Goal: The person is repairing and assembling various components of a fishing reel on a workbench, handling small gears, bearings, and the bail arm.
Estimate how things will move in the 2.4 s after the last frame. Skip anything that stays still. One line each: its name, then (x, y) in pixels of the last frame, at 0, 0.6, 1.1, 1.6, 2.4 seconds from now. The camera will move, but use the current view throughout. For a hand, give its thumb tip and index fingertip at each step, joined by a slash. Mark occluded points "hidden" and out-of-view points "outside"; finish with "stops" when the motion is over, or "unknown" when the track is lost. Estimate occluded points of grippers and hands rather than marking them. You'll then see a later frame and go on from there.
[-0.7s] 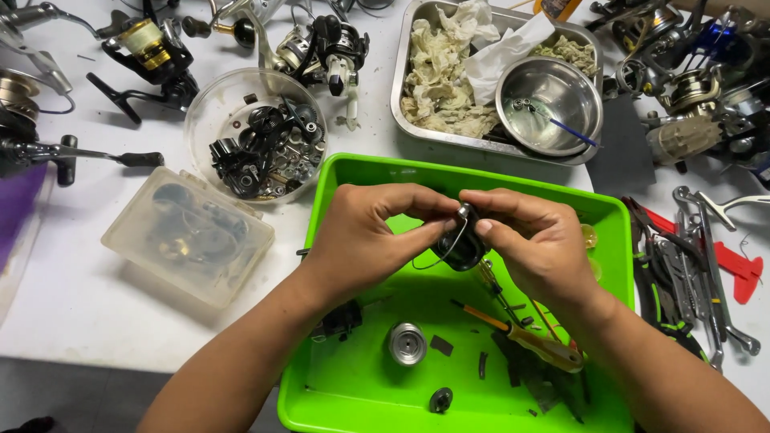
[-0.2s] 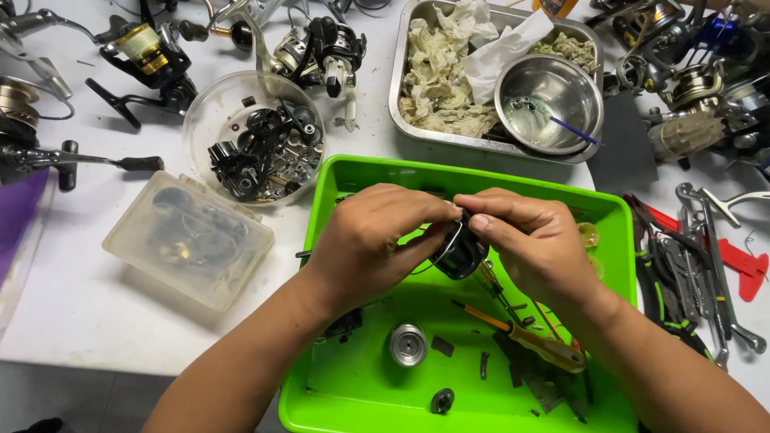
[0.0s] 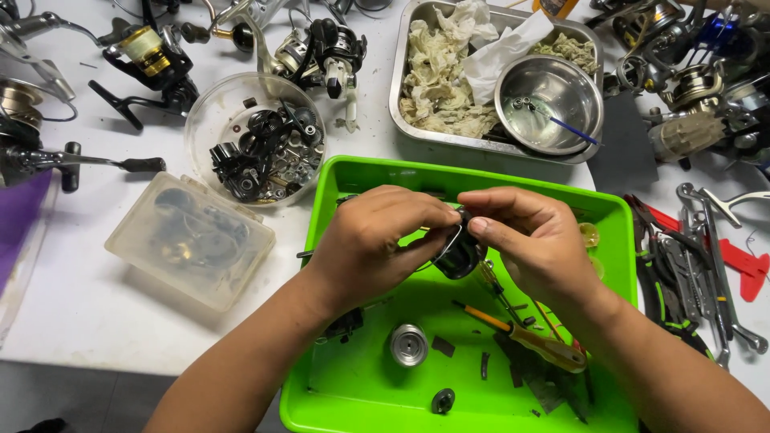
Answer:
black fishing reel rotor with bail wire: (455, 248) (459, 246) (468, 253) (471, 256) (465, 239)
left hand: (453, 232)/(452, 224) (456, 234)/(462, 206) (460, 253)/(467, 236) (458, 268)/(469, 248) (445, 248)/(459, 234)
right hand: (474, 228)/(465, 201) (477, 231)/(482, 199) (474, 259)/(491, 204) (468, 270)/(482, 212) (458, 243)/(473, 239)

